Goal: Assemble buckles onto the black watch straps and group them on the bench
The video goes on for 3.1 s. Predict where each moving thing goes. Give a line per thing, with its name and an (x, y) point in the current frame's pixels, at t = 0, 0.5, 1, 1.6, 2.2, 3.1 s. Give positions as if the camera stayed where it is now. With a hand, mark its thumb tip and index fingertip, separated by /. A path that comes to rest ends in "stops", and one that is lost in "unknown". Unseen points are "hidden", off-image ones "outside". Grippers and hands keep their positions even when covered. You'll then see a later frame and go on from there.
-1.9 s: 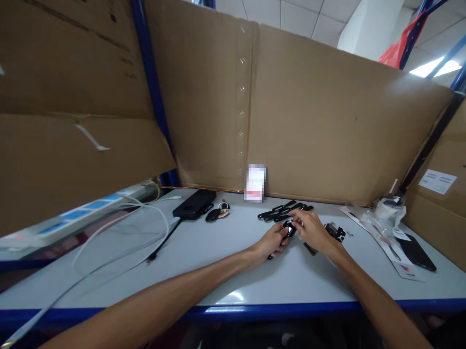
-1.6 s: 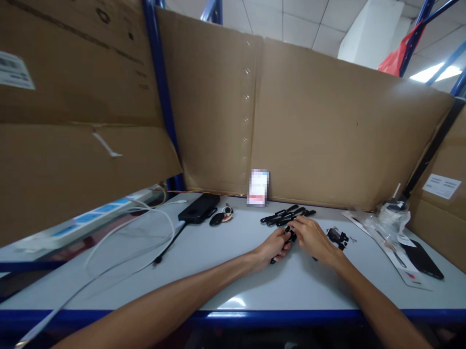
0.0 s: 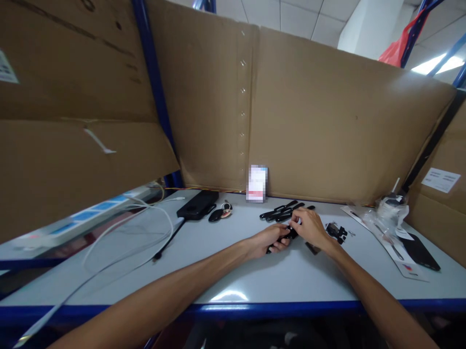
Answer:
right hand: (292, 221)/(293, 225) (290, 220)/(294, 229) (291, 220)/(295, 229) (289, 223)/(295, 234) (290, 222)/(296, 233) (297, 211)/(301, 223)

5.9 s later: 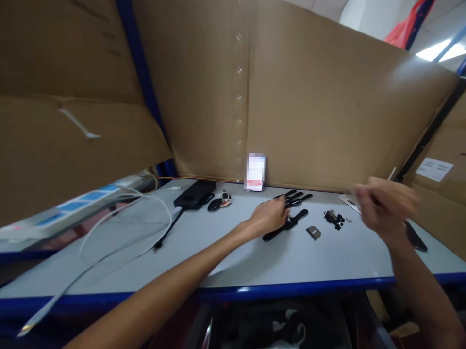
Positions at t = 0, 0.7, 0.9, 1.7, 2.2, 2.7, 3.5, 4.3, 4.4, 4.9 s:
black watch strap with buckle: (289, 223) (294, 222) (296, 215) (291, 215) (293, 217) (294, 217) (293, 217) (296, 219) (298, 219) (341, 197)
left hand: (293, 210)/(287, 208) (287, 225)/(284, 219) (294, 220)/(282, 225) (294, 216)/(284, 221) (295, 217)/(281, 222) (295, 218)/(284, 223) (293, 221)/(283, 223) (292, 214)/(281, 223) (293, 211)/(283, 222) (290, 207)/(284, 222)
right hand: (356, 183)/(363, 200) (302, 223)/(298, 222) (303, 219)/(301, 218) (295, 214)/(289, 210) (293, 215)/(295, 218) (296, 215)/(287, 213) (292, 218)/(293, 216) (286, 217)/(298, 219) (288, 217)/(301, 219) (338, 194)/(345, 201)

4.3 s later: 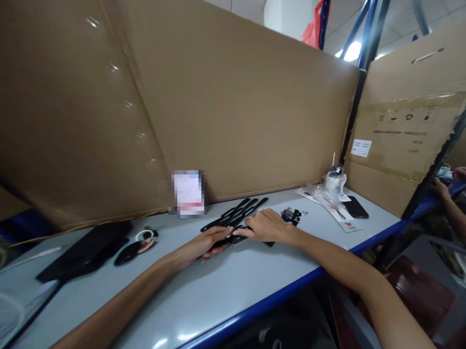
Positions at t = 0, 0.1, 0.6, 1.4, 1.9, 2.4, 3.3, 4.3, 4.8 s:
black watch strap with buckle: (233, 237) (235, 236) (292, 192) (295, 198) (290, 198) stops
black watch strap: (246, 213) (246, 213) (246, 213) (238, 223) (241, 227) (236, 224) (236, 219) stops
square metal buckle plate: (269, 243) (269, 243) (269, 243) (269, 243) (269, 243) (269, 243) (269, 239) (242, 224) (241, 225)
small black buckle clip: hidden hidden hidden hidden hidden (280, 213) (247, 240) stops
left hand: (236, 229)/(230, 242) (236, 225)/(232, 240) (235, 221)/(235, 239) (231, 235)/(229, 237) (240, 232)/(232, 232) (236, 227)/(227, 236) (237, 224)/(231, 227) (243, 225)/(238, 231) (240, 224)/(235, 231)
right hand: (231, 235)/(251, 229) (233, 234)/(254, 229) (292, 189)/(301, 193) (298, 192)/(300, 193) (289, 218)/(293, 215) (282, 221)/(283, 217) (275, 247)/(269, 233) (242, 225)/(252, 224) (240, 231)/(243, 232)

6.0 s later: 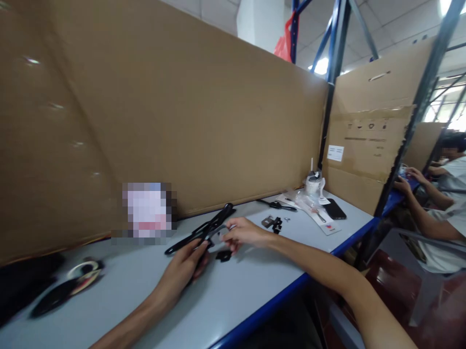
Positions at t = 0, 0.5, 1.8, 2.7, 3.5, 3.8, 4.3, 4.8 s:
black watch strap: (210, 233) (214, 232) (227, 233) (230, 236) (205, 232) (200, 230) (203, 231) (209, 237)
square metal buckle plate: (218, 236) (226, 235) (233, 239) (233, 242) (215, 230) (210, 229) (212, 231) (218, 234)
small black buckle clip: (224, 256) (224, 256) (224, 256) (224, 256) (224, 256) (224, 256) (224, 251) (222, 227)
left hand: (218, 239)/(209, 253) (222, 239)/(215, 250) (227, 244)/(221, 257) (230, 249)/(229, 256) (216, 234)/(213, 242) (209, 233)/(209, 241) (213, 235)/(212, 243) (215, 240)/(216, 247)
right hand: (216, 239)/(227, 232) (218, 237)/(228, 228) (236, 239)/(238, 247) (237, 245)/(238, 258) (210, 232)/(224, 241) (233, 212)/(242, 221) (231, 258)/(237, 250) (223, 223)/(230, 222)

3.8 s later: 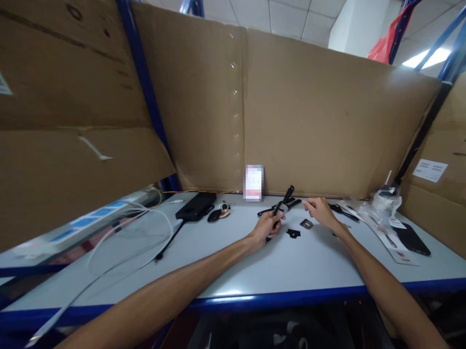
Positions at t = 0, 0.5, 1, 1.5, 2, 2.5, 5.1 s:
black watch strap: (280, 207) (282, 209) (284, 215) (285, 220) (284, 210) stops
small black buckle clip: (293, 233) (294, 230) (299, 211) (292, 218) (289, 216) stops
left hand: (286, 212)/(284, 218) (288, 214)/(285, 221) (288, 219)/(287, 225) (292, 223)/(287, 230) (290, 214)/(286, 221) (290, 213)/(287, 224) (289, 214)/(282, 227)
right hand: (302, 202)/(307, 212) (295, 239)/(300, 234) (297, 208)/(300, 209) (291, 217)/(294, 214) (289, 212)/(293, 221) stops

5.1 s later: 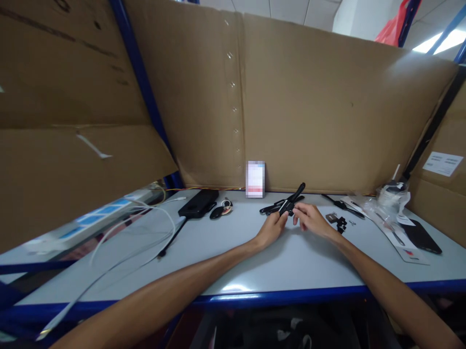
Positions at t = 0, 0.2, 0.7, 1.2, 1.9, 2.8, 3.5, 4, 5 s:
left hand: (291, 211)/(284, 224) (292, 211)/(286, 225) (294, 214)/(288, 216) (293, 214)/(287, 217) (294, 216)/(287, 215) (295, 214)/(285, 223) stops

